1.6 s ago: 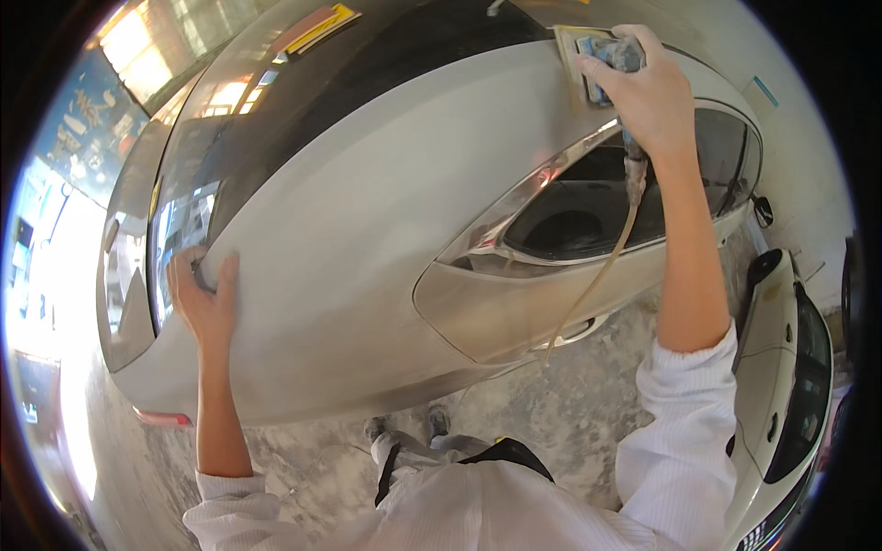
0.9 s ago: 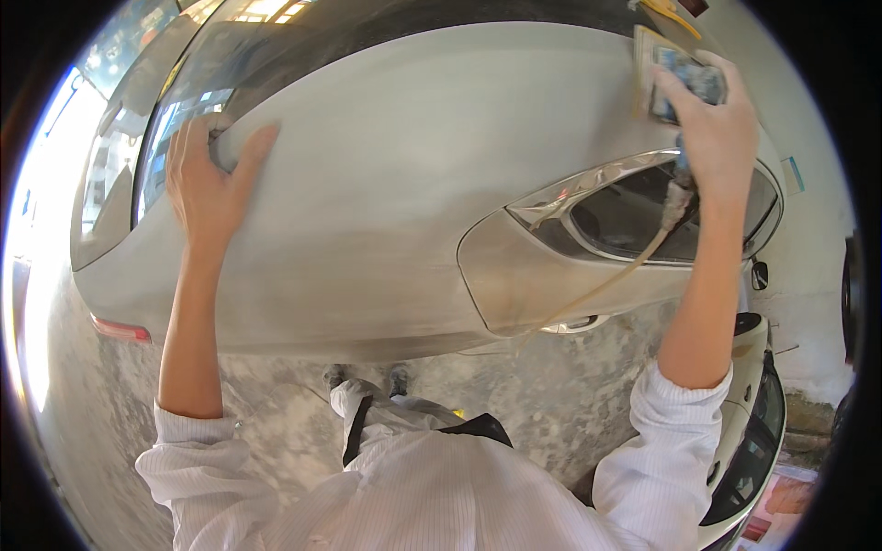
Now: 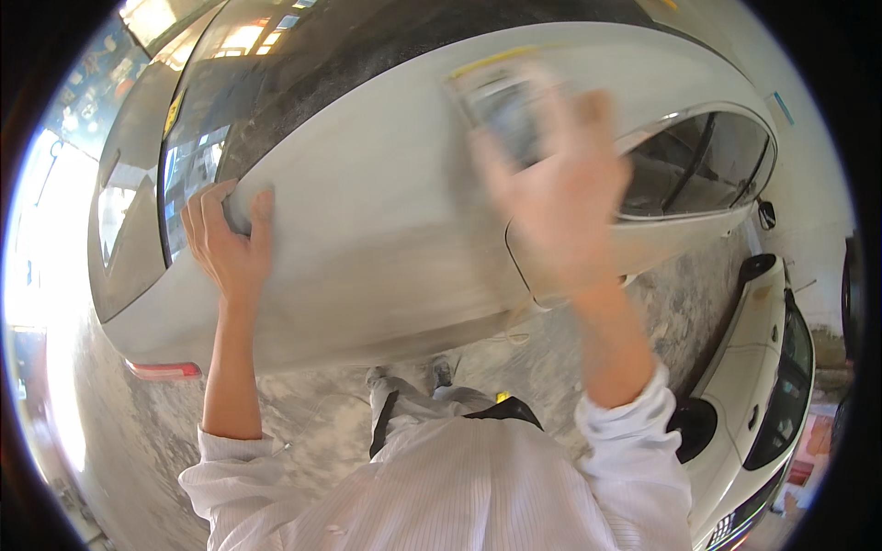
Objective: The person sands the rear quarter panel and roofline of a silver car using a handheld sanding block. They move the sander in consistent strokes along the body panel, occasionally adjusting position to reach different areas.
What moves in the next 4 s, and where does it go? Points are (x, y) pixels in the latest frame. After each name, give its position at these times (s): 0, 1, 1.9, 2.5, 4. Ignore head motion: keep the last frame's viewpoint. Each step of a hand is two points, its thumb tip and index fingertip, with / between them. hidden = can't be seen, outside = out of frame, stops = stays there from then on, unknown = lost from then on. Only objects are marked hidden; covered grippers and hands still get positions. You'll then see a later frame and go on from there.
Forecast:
blue pneumatic sander with rectangular pad: (504, 116) (481, 162) (388, 220) (403, 215) (573, 150)
left hand: (263, 191)/(230, 183) (266, 202)/(242, 177) (266, 201)/(241, 172) (259, 203)/(237, 176) (360, 148)/(318, 104)
right hand: (494, 136)/(522, 77) (464, 185)/(491, 133) (365, 257)/(388, 208) (391, 251)/(408, 207) (558, 158)/(587, 115)

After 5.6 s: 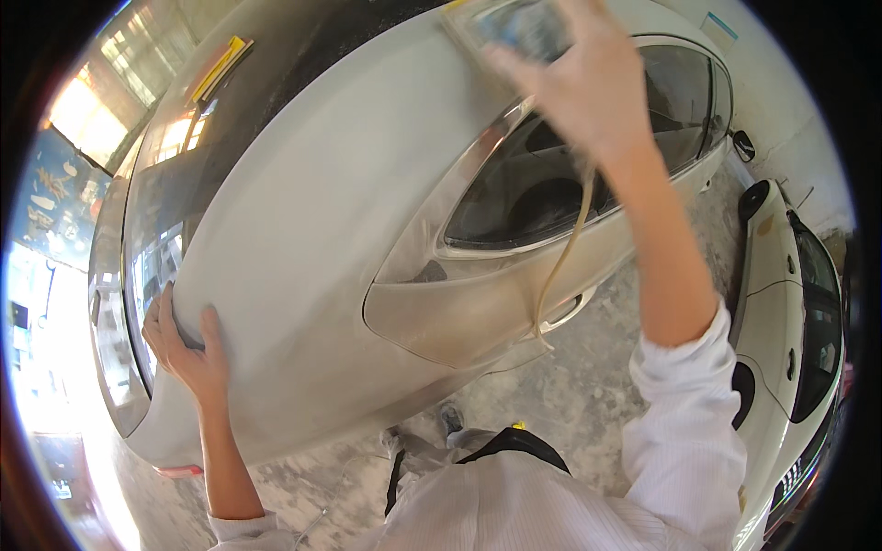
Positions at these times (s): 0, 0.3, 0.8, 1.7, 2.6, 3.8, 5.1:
blue pneumatic sander with rectangular pad: (513, 33) (532, 42) (580, 19) (352, 144) (430, 128) (240, 280) (540, 19)
left hand: (206, 304)/(166, 282) (204, 308)/(167, 286) (203, 312)/(165, 289) (232, 272)/(183, 244) (219, 313)/(173, 285) (194, 326)/(172, 299) (403, 174)/(327, 78)
right hand: (483, 45)/outside (505, 60)/(528, 12) (554, 23)/(584, 8) (383, 185)/(360, 126) (421, 163)/(430, 99) (268, 310)/(229, 277) (545, 43)/(556, 4)

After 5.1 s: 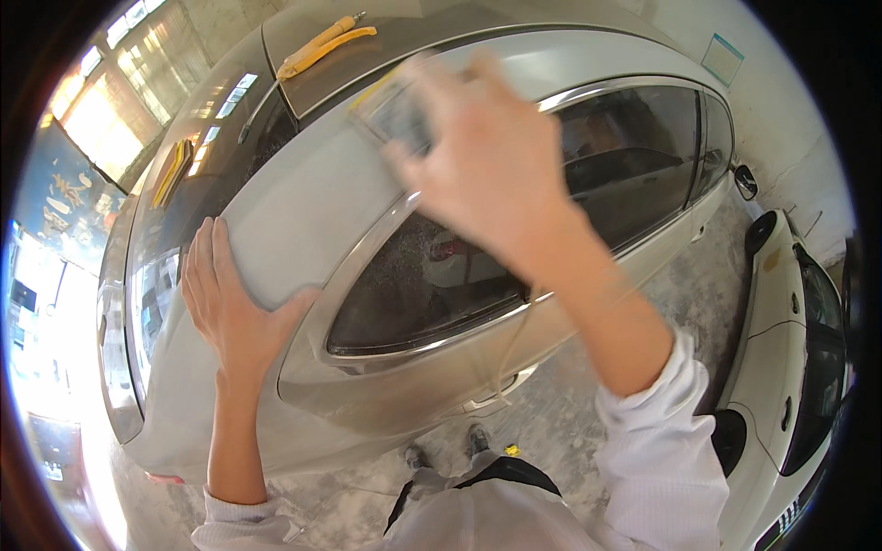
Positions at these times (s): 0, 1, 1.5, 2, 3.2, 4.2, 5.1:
blue pneumatic sander with rectangular pad: (397, 116) (623, 53) (572, 38) (458, 52) (267, 182) (203, 268) (170, 279)
left hand: (301, 286)/(220, 219) (319, 262)/(239, 194) (309, 269)/(230, 201) (313, 261)/(231, 201) (228, 261)/(200, 234) (179, 349)/(159, 329) (174, 352)/(163, 331)
right hand: (408, 144)/(416, 88) (600, 40)/(622, 30) (575, 47)/(591, 29) (473, 74)/(477, 38) (287, 219)/(277, 168) (232, 306)/(209, 270) (189, 292)/(175, 277)

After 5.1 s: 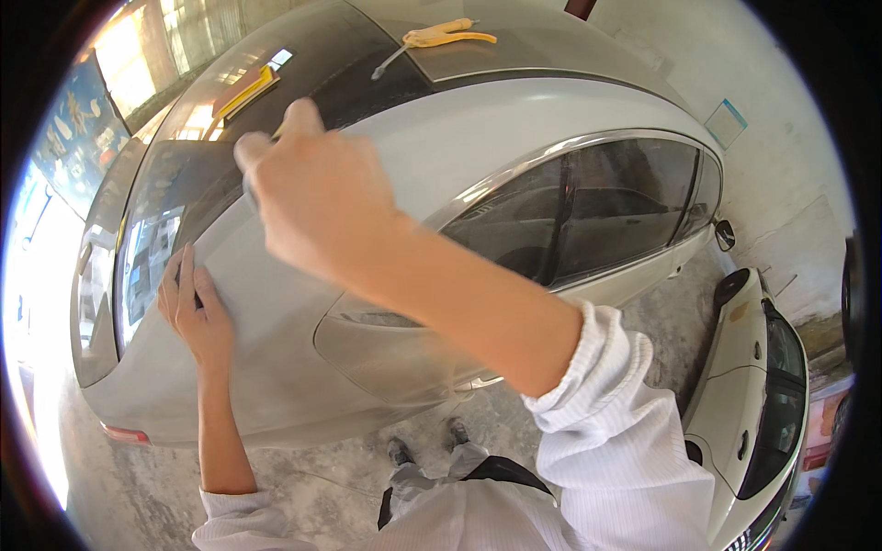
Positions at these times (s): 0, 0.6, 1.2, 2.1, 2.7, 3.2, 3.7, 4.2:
blue pneumatic sander with rectangular pad: (265, 171) (620, 86) (680, 115) (659, 109) (650, 105) (581, 94) (657, 106) (559, 98)
left hand: (197, 272)/(189, 247) (378, 158)/(350, 113) (535, 124)/(520, 69) (463, 139)/(435, 80) (474, 131)/(445, 80) (484, 127)/(453, 79) stops
right hand: (279, 191)/(273, 169) (622, 89)/(630, 76) (677, 106)/(684, 100) (656, 106)/(666, 95) (645, 101)/(657, 88) (589, 106)/(597, 84) (648, 102)/(662, 91) (563, 114)/(573, 83)

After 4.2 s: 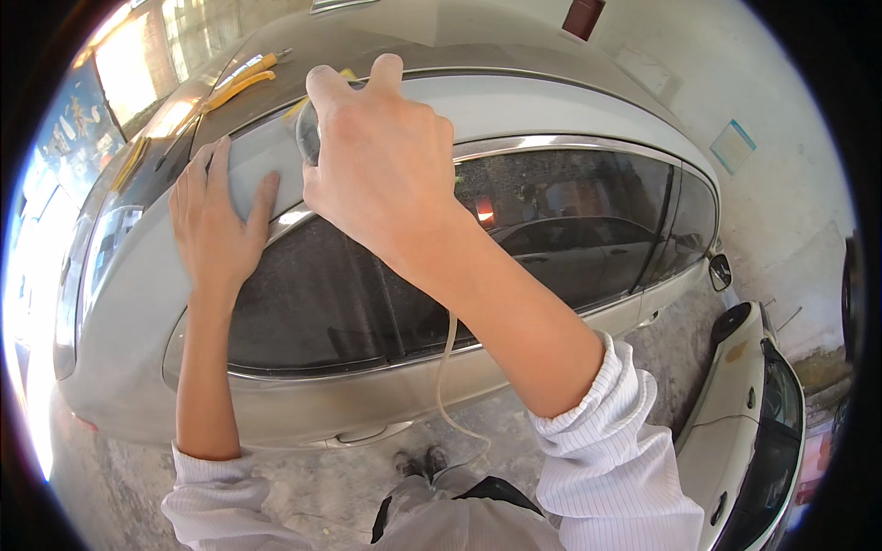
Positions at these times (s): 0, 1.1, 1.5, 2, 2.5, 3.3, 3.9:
blue pneumatic sander with rectangular pad: (314, 127) (656, 129) (683, 146) (624, 107) (694, 153) (677, 139) (652, 117)
left hand: (265, 177)/(224, 139) (404, 119)/(365, 78) (444, 109)/(408, 75) (431, 107)/(399, 76) (414, 109)/(382, 77) (403, 109)/(373, 77) (423, 107)/(397, 78)
right hand: (328, 146)/(339, 95) (654, 127)/(670, 120) (679, 139)/(691, 136) (628, 123)/(634, 104) (691, 146)/(701, 143) (675, 136)/(686, 129) (653, 120)/(659, 111)

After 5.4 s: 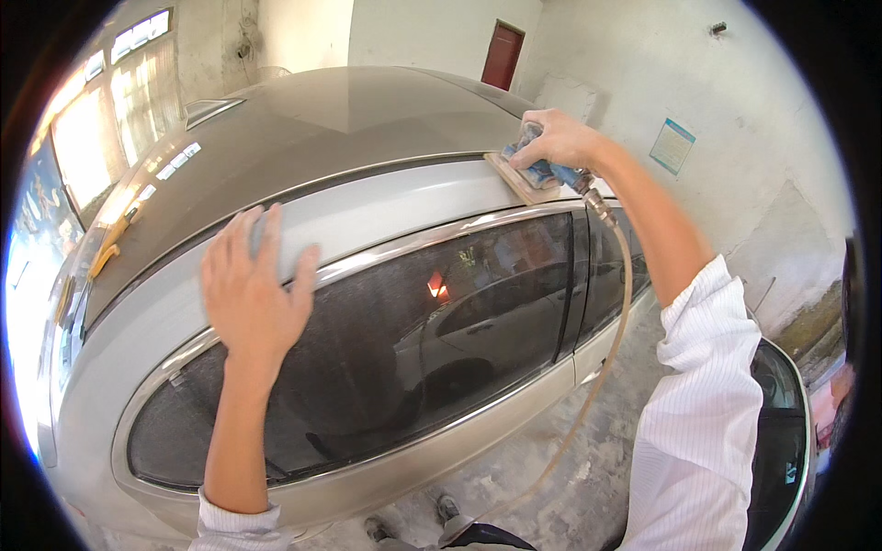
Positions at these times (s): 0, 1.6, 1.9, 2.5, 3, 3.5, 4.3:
blue pneumatic sander with rectangular pad: (529, 165) (527, 165) (559, 170) (609, 179) (562, 166) (329, 215) (234, 238)
left hand: (302, 253)/(269, 211) (189, 301)/(163, 262) (169, 307)/(148, 268) (154, 319)/(133, 282) (184, 315)/(162, 267) (204, 342)/(162, 280) (120, 350)/(102, 318)
right hand: (514, 166)/(525, 148) (511, 161)/(529, 144) (548, 162)/(561, 150) (599, 171)/(606, 165) (554, 163)/(564, 152) (304, 221)/(339, 177) (220, 254)/(253, 211)

